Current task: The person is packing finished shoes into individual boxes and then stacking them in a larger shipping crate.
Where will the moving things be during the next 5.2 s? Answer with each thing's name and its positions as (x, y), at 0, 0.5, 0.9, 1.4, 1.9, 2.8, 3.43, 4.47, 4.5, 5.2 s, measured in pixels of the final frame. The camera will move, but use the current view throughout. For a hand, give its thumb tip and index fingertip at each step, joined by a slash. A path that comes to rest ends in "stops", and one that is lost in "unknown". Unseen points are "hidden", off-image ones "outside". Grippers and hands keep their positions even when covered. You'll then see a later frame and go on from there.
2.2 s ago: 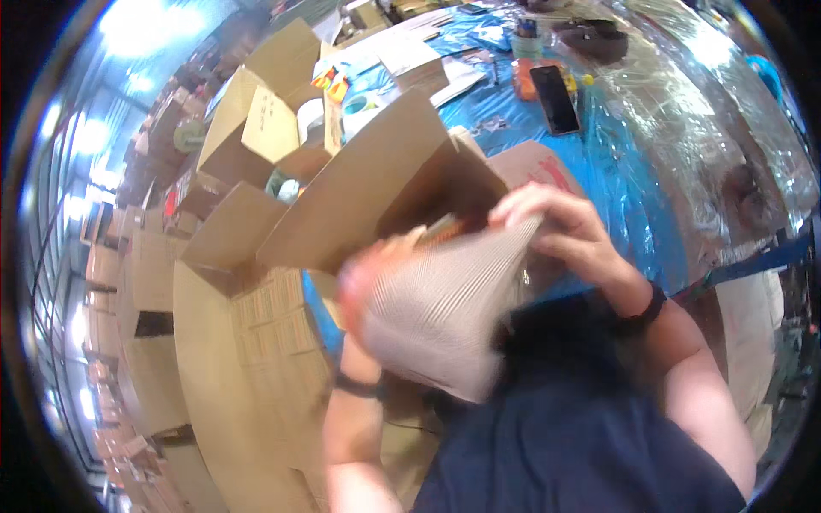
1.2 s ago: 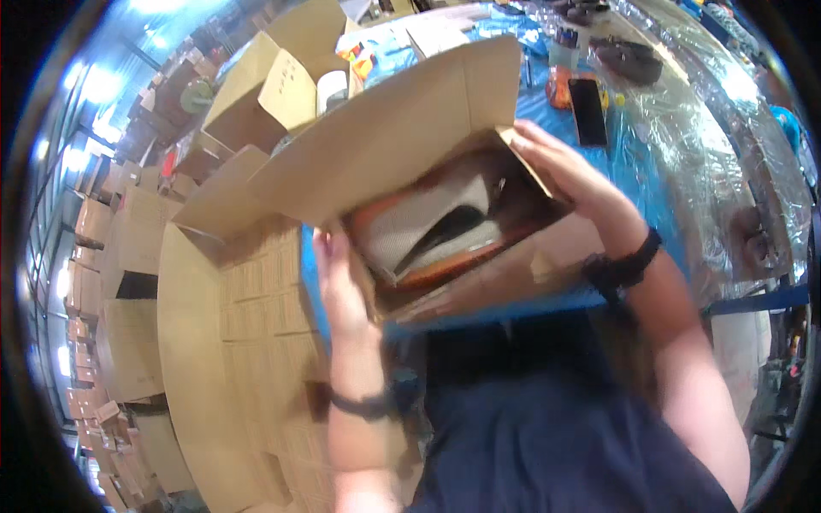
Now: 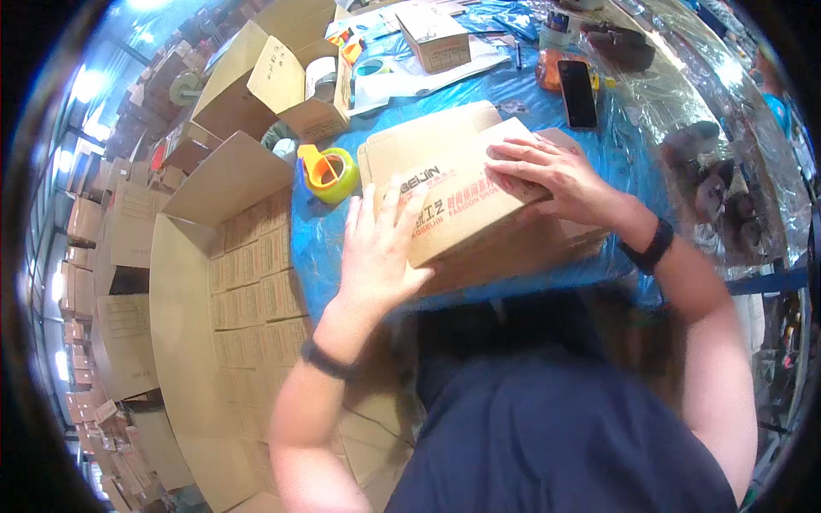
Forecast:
printed cardboard shoebox: (468, 205) (458, 200) (353, 286) (227, 475) (239, 464) (251, 450) (250, 454) hidden hidden hidden
printed cardboard shoebox: (417, 135) (417, 135) (417, 135) (417, 135) (417, 135) (417, 135) (417, 135) (493, 178) (498, 179) (460, 202)
left hand: (431, 263)/(413, 195) (379, 260)/(353, 223) (319, 338)/(319, 305) (225, 476)/(189, 473) (229, 470)/(201, 465) (274, 441)/(263, 446) (265, 424)/(250, 419) (405, 250)/(398, 212) (404, 249)/(397, 211) (358, 184)/(365, 181)
right hand: (526, 226)/(492, 170) (554, 204)/(535, 178) (487, 253)/(467, 175) (408, 287)/(397, 297) (417, 293)/(410, 296) (451, 310)/(446, 312) (495, 261)/(488, 261) (588, 211)/(563, 173) (584, 210)/(563, 178) (517, 192)/(515, 169)

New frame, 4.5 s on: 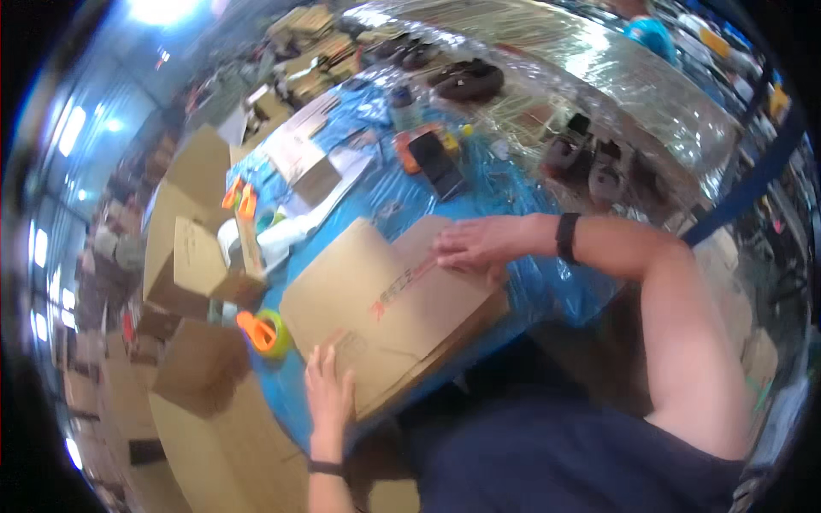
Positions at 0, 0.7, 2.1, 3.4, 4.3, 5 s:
printed cardboard shoebox: (385, 301) (356, 343) (340, 312) (325, 341) (339, 316) (379, 334)
gray loafer with orange sole: (567, 144) (567, 144) (567, 144) (472, 323) hidden hidden
gray loafer with orange sole: (608, 172) (608, 172) (597, 183) (498, 257) (360, 344) hidden
left hand: (351, 376)/(331, 349) (277, 361)/(285, 349) (376, 379)/(368, 366) (455, 361)/(444, 317) (278, 408)/(255, 379) (354, 392)/(319, 345)
right hand: (486, 273)/(452, 257) (388, 322)/(381, 301) (587, 144)/(587, 133) (522, 335)/(462, 312) (377, 294)/(370, 275) (420, 320)/(370, 305)

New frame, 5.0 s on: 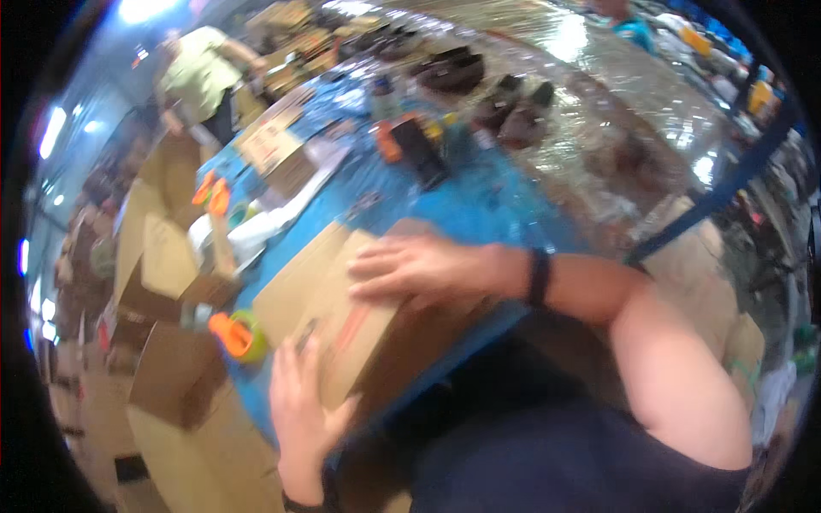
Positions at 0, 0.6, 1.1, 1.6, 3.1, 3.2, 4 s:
printed cardboard shoebox: (366, 327) (342, 334) outside outside hidden hidden hidden
printed cardboard shoebox: (301, 276) (301, 276) (301, 276) (301, 276) (353, 308) (356, 310) (323, 313)
left hand: (340, 393)/(300, 342) (296, 394)/(274, 377) outside outside (290, 487)/(273, 476) (291, 459)/(272, 444) (320, 360)/(305, 332)
right hand: (409, 312)/(355, 296) (427, 277)/(404, 263) (393, 350)/(345, 350) (396, 326)/(354, 317) (460, 272)/(424, 249) (461, 280)/(422, 252) (407, 248)/(400, 241)

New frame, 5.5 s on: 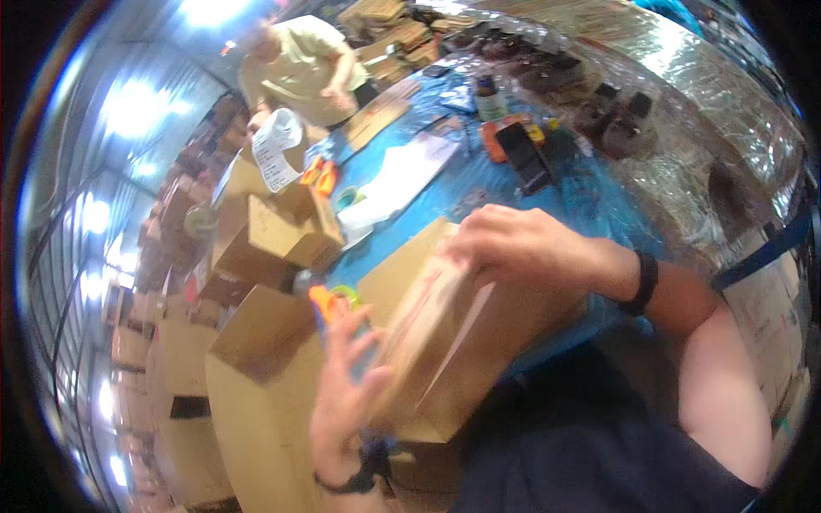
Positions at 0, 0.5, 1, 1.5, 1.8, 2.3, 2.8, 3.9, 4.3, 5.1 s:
printed cardboard shoebox: (443, 327) (423, 299) (429, 277) (411, 294) (411, 294) (420, 290) (457, 325) (379, 408) outside (341, 505)
gray loafer with orange sole: (595, 110) (593, 120) (618, 180) (560, 283) (450, 264) hidden hidden hidden hidden hidden
gray loafer with orange sole: (627, 126) (622, 137) (631, 132) (611, 208) (556, 204) (437, 318) hidden hidden hidden hidden
left hand: (397, 358)/(359, 308) (444, 366)/(444, 345) (455, 352)/(442, 330) (527, 309)/(525, 274) (429, 309)/(416, 279) (438, 370)/(410, 342) (407, 362)/(405, 356) (368, 458)/(329, 433) outside outside/(298, 506)
right hand: (492, 278)/(456, 242) (607, 121)/(618, 100) (630, 130)/(612, 124) (649, 239)/(593, 224) (578, 260)/(539, 210) (483, 272)/(474, 252) (508, 268)/(493, 263) (473, 348)/(443, 303) (389, 442)/(352, 440) (394, 467)/(372, 466)

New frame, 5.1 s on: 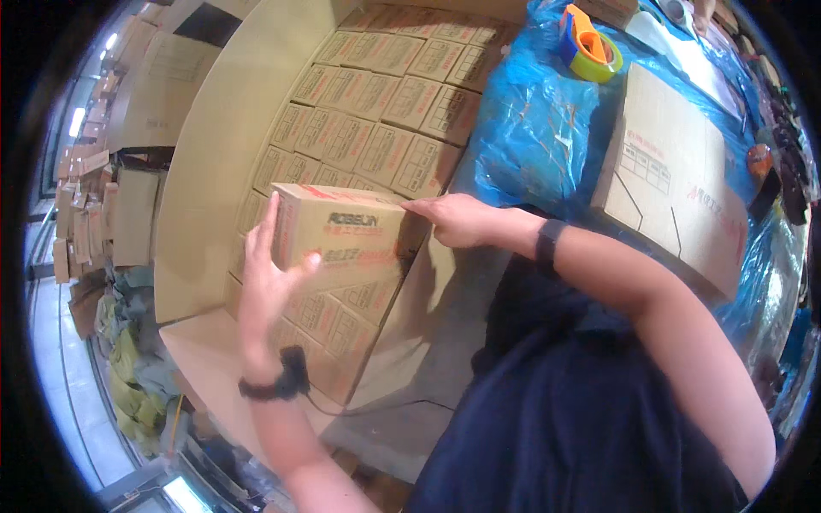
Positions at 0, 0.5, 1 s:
left hand: (313, 261)/(273, 196) (342, 233)/(311, 171) (419, 259)/(389, 218)
right hand: (443, 232)/(408, 207) (457, 240)/(431, 223) (627, 262)/(620, 246)

